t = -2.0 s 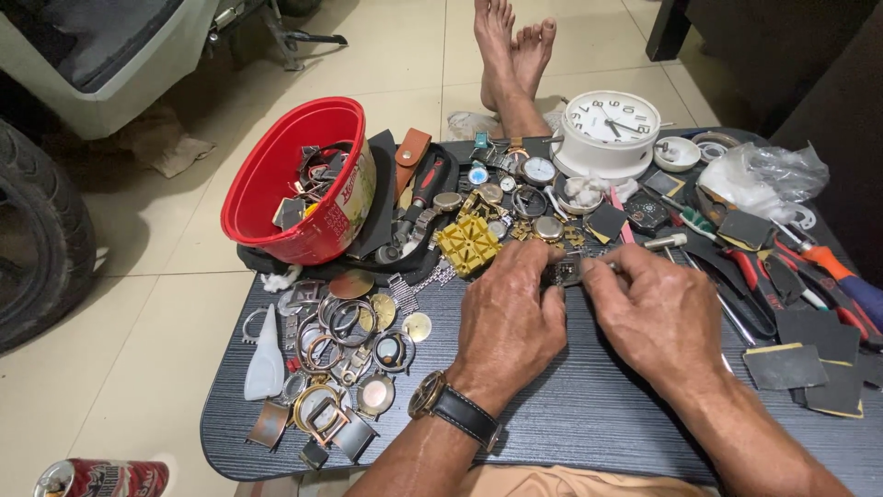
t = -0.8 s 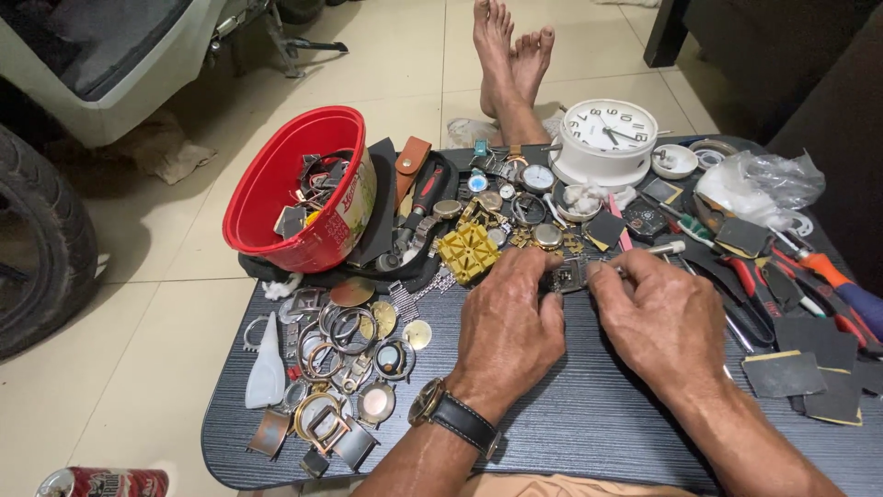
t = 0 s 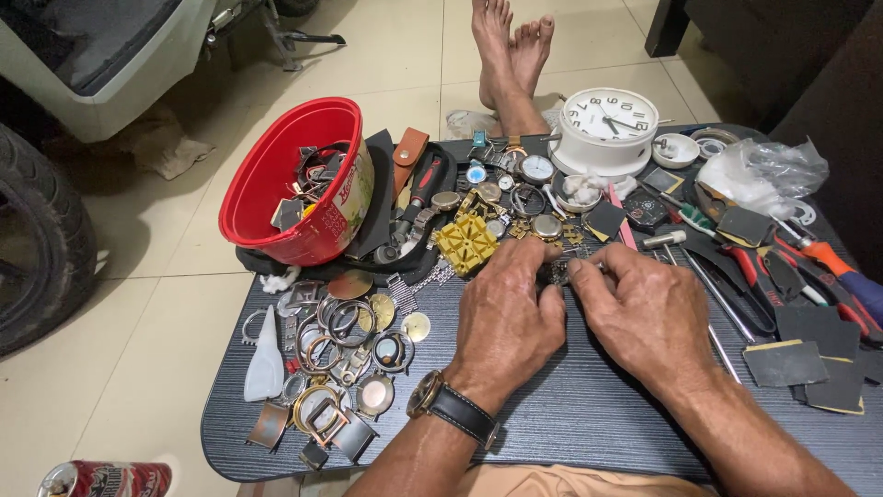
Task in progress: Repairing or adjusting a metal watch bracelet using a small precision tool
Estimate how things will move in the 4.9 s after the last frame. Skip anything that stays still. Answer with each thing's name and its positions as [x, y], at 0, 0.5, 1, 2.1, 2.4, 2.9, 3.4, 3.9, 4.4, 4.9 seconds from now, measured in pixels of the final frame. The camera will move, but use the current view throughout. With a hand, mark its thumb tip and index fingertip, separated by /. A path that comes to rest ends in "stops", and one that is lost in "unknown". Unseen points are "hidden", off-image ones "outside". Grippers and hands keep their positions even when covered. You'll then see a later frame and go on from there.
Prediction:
left hand: [546, 291]/[555, 255] [553, 284]/[570, 250] [556, 283]/[563, 248] [546, 272]/[550, 240] [540, 272]/[536, 255] [540, 270]/[549, 236] [543, 273]/[548, 237] [548, 275]/[548, 238] [549, 283]/[552, 244] [551, 282]/[554, 244]
right hand: [586, 269]/[588, 279] [590, 264]/[603, 280] [599, 263]/[609, 274] [578, 263]/[580, 269] [577, 259]/[582, 269] [580, 258]/[581, 265] [583, 261]/[585, 268] [588, 260]/[591, 273] [604, 248]/[610, 261] [590, 257]/[603, 273]

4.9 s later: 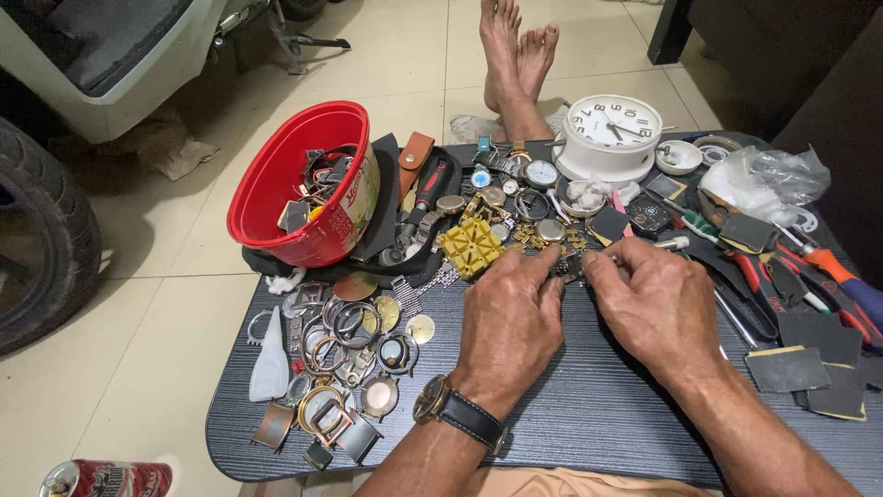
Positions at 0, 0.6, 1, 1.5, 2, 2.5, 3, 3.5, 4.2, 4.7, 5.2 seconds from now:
left hand: [555, 287]/[558, 249] [552, 282]/[557, 244] [549, 282]/[556, 246] [551, 282]/[556, 245] [550, 283]/[558, 244] [551, 283]/[558, 246] [550, 283]/[558, 245] [553, 280]/[557, 244] [550, 282]/[555, 245] [554, 283]/[559, 250] [542, 280]/[539, 270]
right hand: [593, 262]/[606, 279] [591, 266]/[593, 278] [596, 266]/[595, 274] [587, 264]/[590, 271] [598, 260]/[600, 272] [597, 262]/[598, 277] [591, 265]/[594, 277] [590, 264]/[593, 269] [591, 265]/[592, 276] [593, 267]/[593, 274] [599, 260]/[602, 274]

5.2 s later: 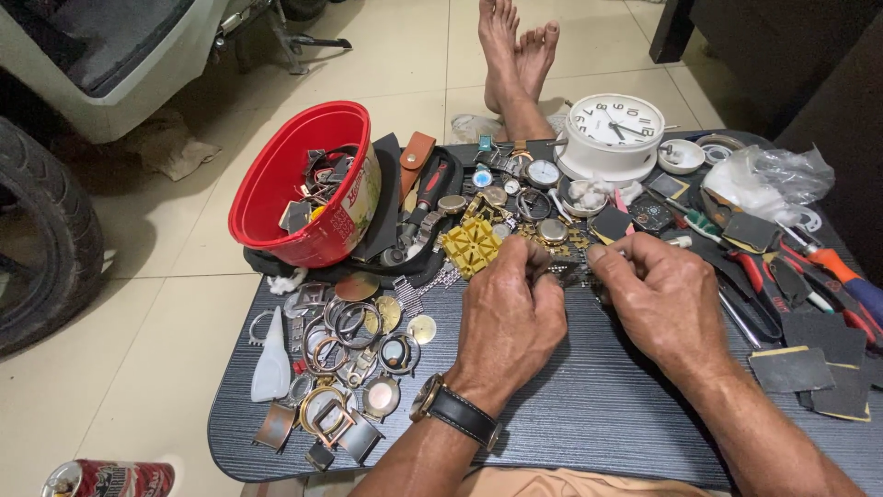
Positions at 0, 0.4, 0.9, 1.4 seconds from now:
left hand: [543, 279]/[540, 269] [562, 283]/[562, 266] [560, 282]/[558, 272] [561, 295]/[570, 255]

